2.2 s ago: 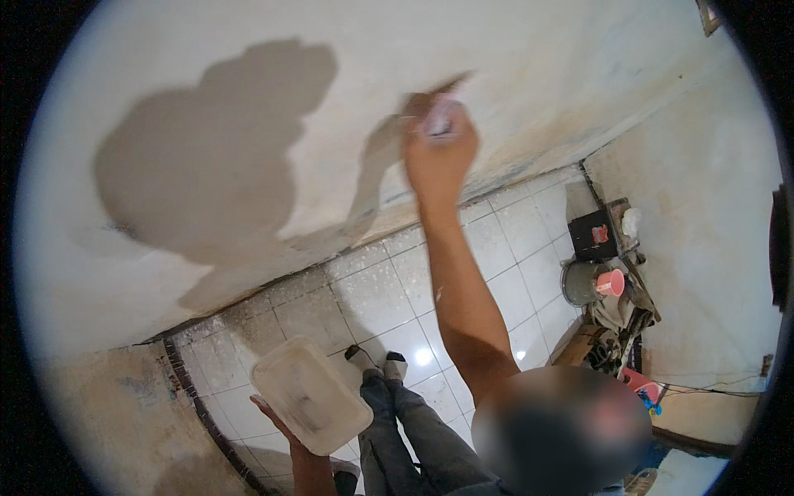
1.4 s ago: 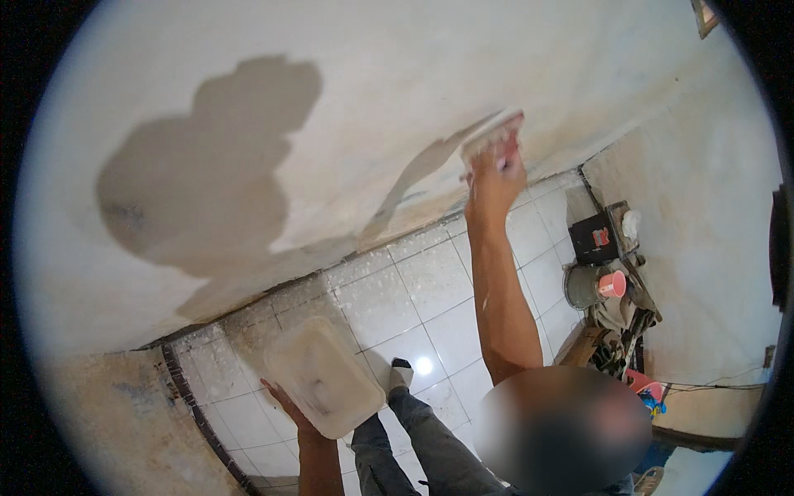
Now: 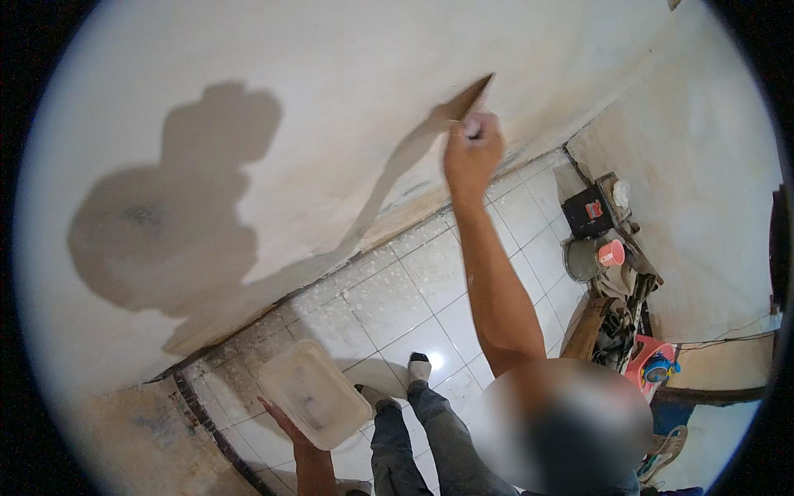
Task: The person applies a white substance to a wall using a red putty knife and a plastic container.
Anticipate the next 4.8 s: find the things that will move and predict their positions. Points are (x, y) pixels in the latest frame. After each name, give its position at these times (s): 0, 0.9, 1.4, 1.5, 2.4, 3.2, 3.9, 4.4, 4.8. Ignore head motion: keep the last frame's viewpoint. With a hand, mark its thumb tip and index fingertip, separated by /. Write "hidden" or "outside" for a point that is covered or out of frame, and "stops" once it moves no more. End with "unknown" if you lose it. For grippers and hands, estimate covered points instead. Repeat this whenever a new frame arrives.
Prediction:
red putty knife: (474, 109) (444, 248) (490, 96) (449, 102) (420, 115) (367, 204) (458, 152) (389, 162) (440, 166)
white plastic container: (314, 394) (355, 367) (363, 365) (363, 365) (368, 364) (362, 364) (332, 378) (326, 383) (315, 382)
left hand: (259, 401)/(280, 371) (300, 377)/(322, 349) (308, 380)/(326, 350) unknown
right hand: (444, 131)/(453, 136) (445, 267)/(443, 261) (473, 118)/(479, 120) (433, 132)/(444, 134) (415, 149)/(414, 147) (379, 227)/(381, 215) (442, 178)/(447, 181) (376, 195)/(387, 195) (429, 181)/(428, 188)

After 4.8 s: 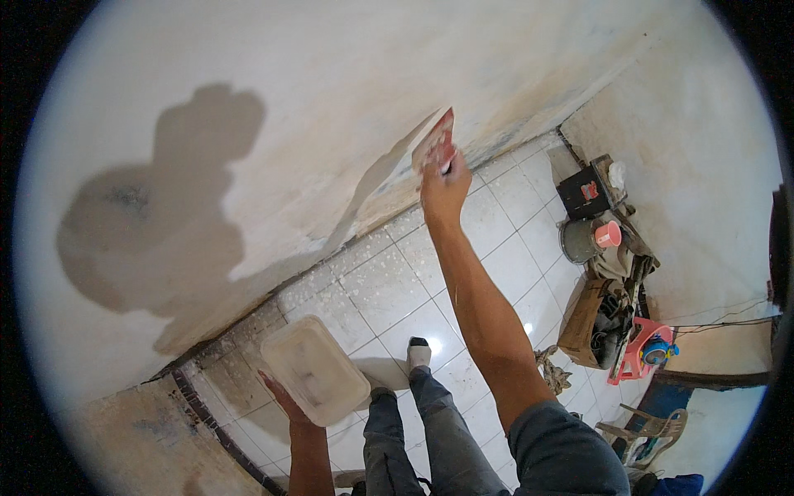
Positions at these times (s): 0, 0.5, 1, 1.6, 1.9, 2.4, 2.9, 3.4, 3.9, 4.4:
red putty knife: (435, 141) (385, 171) (397, 278) (355, 308) (354, 305) (317, 314) (303, 303) (343, 234) (372, 150) (404, 169)
white plastic container: (314, 371) (308, 378) (303, 346) (323, 320) (325, 321) (320, 318) (273, 323) (280, 325) (296, 354) (290, 363)
left hand: (261, 381)/(282, 352) (262, 386)/(276, 357) (252, 354)/(280, 327) (282, 317)/(310, 291) (291, 316)/(321, 293) (287, 308)/(311, 288) (224, 328)/(254, 289) (227, 332)/(255, 296) (243, 358)/(271, 330) (240, 371)/(263, 342)
right hand: (425, 157)/(424, 164) (358, 191)/(364, 196) (409, 295)/(409, 280) (374, 302)/(371, 293) (371, 301)/(366, 291) (335, 308)/(327, 303) (327, 292)/(316, 277) (368, 250)/(364, 240) (351, 181)/(361, 178) (418, 161)/(415, 160)

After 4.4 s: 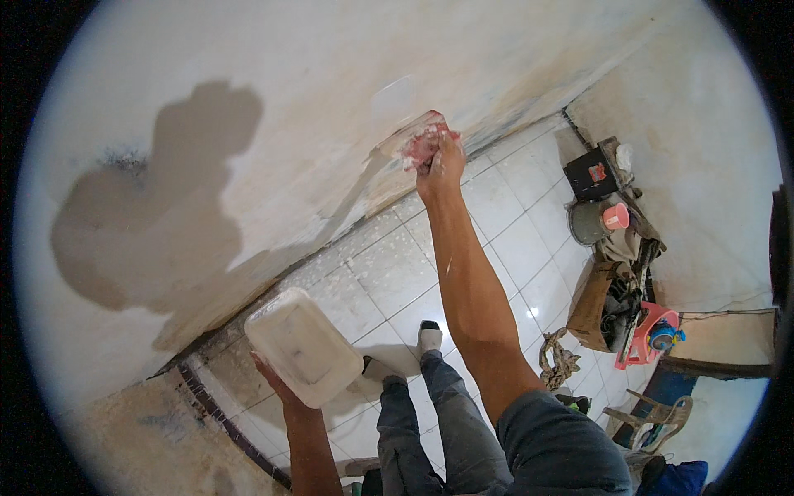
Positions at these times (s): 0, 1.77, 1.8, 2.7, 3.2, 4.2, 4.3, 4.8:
red putty knife: (422, 140) (257, 228) (268, 225) (300, 224) (199, 264) (218, 157) (172, 156) (289, 271)
white plastic container: (303, 347) (301, 363) (300, 364) (298, 376) (281, 393) (259, 412) (257, 415) (260, 430)
left hand: (249, 357)/(274, 326) (252, 378)/(271, 344) (252, 379)/(271, 345) (252, 393)/(267, 360) (236, 410)/(253, 375) (220, 435)/(229, 397) (219, 437)/(226, 399) (220, 449)/(229, 412)
right hand: (436, 132)/(433, 131) (270, 257)/(271, 250) (286, 248)/(285, 239) (306, 240)/(306, 234) (212, 297)/(213, 289) (208, 154)/(219, 166) (156, 197)/(164, 208) (311, 320)/(308, 313)

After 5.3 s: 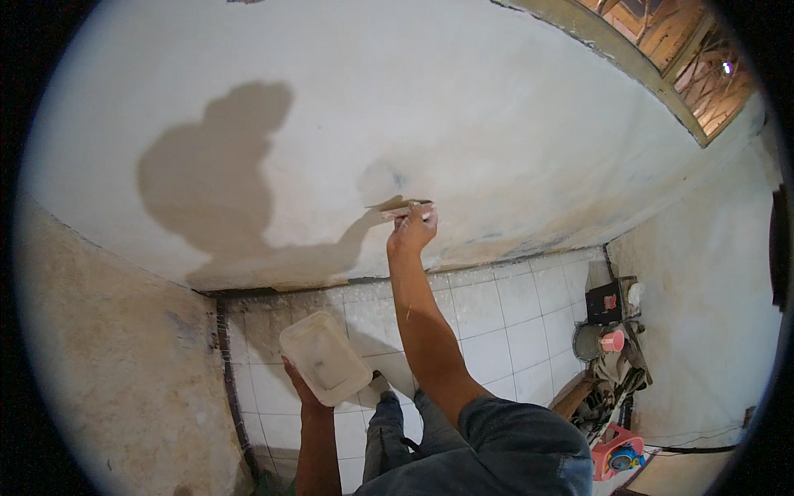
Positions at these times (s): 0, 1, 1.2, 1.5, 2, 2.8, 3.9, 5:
red putty knife: (411, 210) (418, 234) (436, 235) (436, 190) (443, 226) (464, 202) (395, 230) (423, 268)
white plastic container: (325, 358) (327, 362) (329, 364) (335, 360) (336, 359) (347, 353) (356, 349) (346, 358)
left hand: (281, 358)/(304, 336) (285, 363)/(304, 345) (288, 363)/(307, 346) (294, 360)/(311, 344) (298, 361)/(314, 343) (307, 351)/(325, 335) (318, 346)/(336, 329) (310, 355)/(325, 340)
right hand: (414, 201)/(420, 203) (406, 256)/(406, 252) (422, 253)/(427, 257) (416, 202)/(417, 209) (421, 232)/(423, 237) (434, 210)/(436, 213) (376, 253)/(382, 253) (415, 274)/(415, 273)

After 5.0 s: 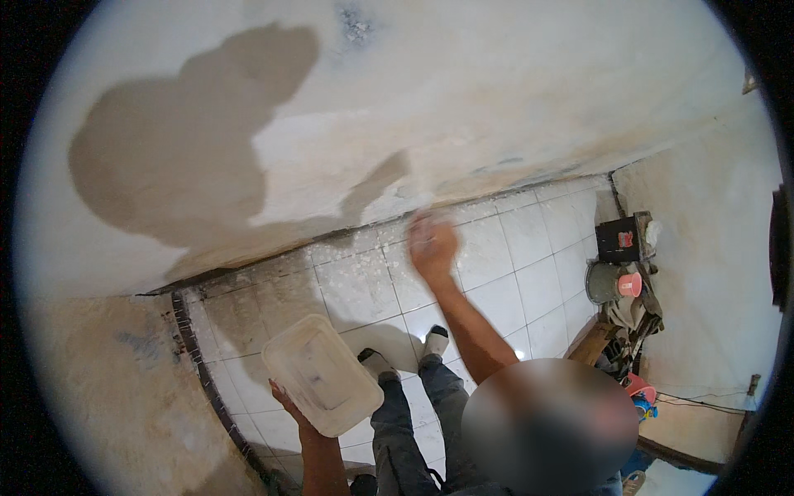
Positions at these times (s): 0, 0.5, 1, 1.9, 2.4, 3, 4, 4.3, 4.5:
red putty knife: (423, 217) (333, 217) (519, 179) (609, 298) (691, 333) (690, 335) (658, 342) (638, 339) (651, 326)
white plastic container: (321, 374) (333, 359) (359, 350) (448, 354) (601, 352) (622, 356) (590, 322) (579, 318) (615, 327)
left hand: (267, 383)/(287, 348) (274, 364)/(299, 332) (296, 342)/(331, 312) (376, 342)/(421, 306) (580, 339)/(594, 262) (635, 350)/(617, 242) (608, 286)/(590, 252) (596, 280)/(581, 254) (637, 287)/(617, 266)
right hand: (412, 229)/(411, 226) (334, 254)/(332, 238) (508, 190)/(510, 194) (626, 313)/(621, 305) (717, 318)/(715, 297) (714, 324)/(717, 295) (678, 333)/(683, 314) (658, 332)/(666, 303) (676, 324)/(671, 310)

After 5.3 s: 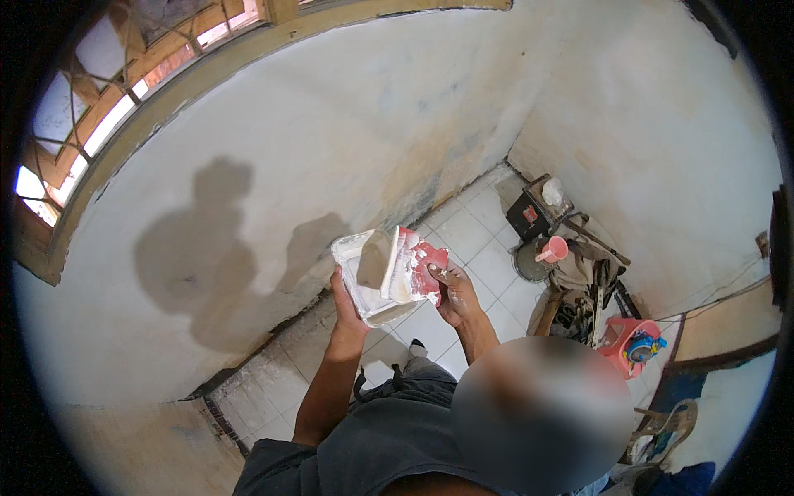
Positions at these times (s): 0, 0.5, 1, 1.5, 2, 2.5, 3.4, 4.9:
red putty knife: (416, 267) (429, 247) (412, 138) (363, 156) (395, 105) (399, 105) (431, 77) (414, 62)
white plastic container: (376, 275) (388, 260) (342, 248) (302, 255) (300, 253) (297, 252) (297, 250) (299, 258)
left hand: (336, 265)/(366, 249) (352, 251)/(376, 232) (302, 244)/(323, 227) (263, 252)/(282, 235) (263, 251)/(283, 236) (257, 254)/(275, 235) (259, 251)/(278, 236) (259, 260)/(277, 243)
right hand: (434, 265)/(424, 255) (447, 250)/(435, 241) (400, 147)/(406, 144) (362, 160)/(366, 159) (387, 98)/(389, 101) (398, 106)/(400, 101) (436, 70)/(433, 72) (412, 56)/(416, 61)

